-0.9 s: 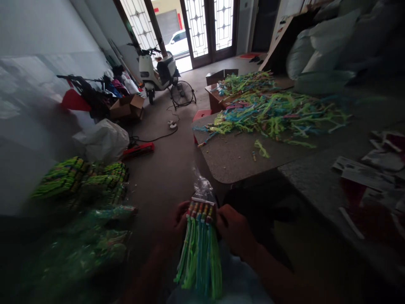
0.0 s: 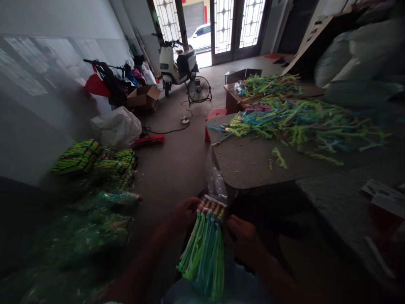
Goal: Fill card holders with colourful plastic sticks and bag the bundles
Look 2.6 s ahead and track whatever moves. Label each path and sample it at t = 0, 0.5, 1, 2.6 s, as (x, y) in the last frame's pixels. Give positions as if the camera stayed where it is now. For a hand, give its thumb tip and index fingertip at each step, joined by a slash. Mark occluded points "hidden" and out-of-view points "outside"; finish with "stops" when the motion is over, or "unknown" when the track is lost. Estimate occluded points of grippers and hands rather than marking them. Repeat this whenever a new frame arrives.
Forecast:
bundle of green and blue plastic sticks: (205, 247) (204, 245) (202, 243) (213, 219)
left hand: (201, 212)/(202, 204) (198, 211)/(201, 207) (197, 220)/(200, 217) (195, 218)/(197, 222)
right hand: (224, 228)/(225, 234) (225, 231)/(224, 234) (228, 226)/(231, 220) (236, 231)/(237, 244)

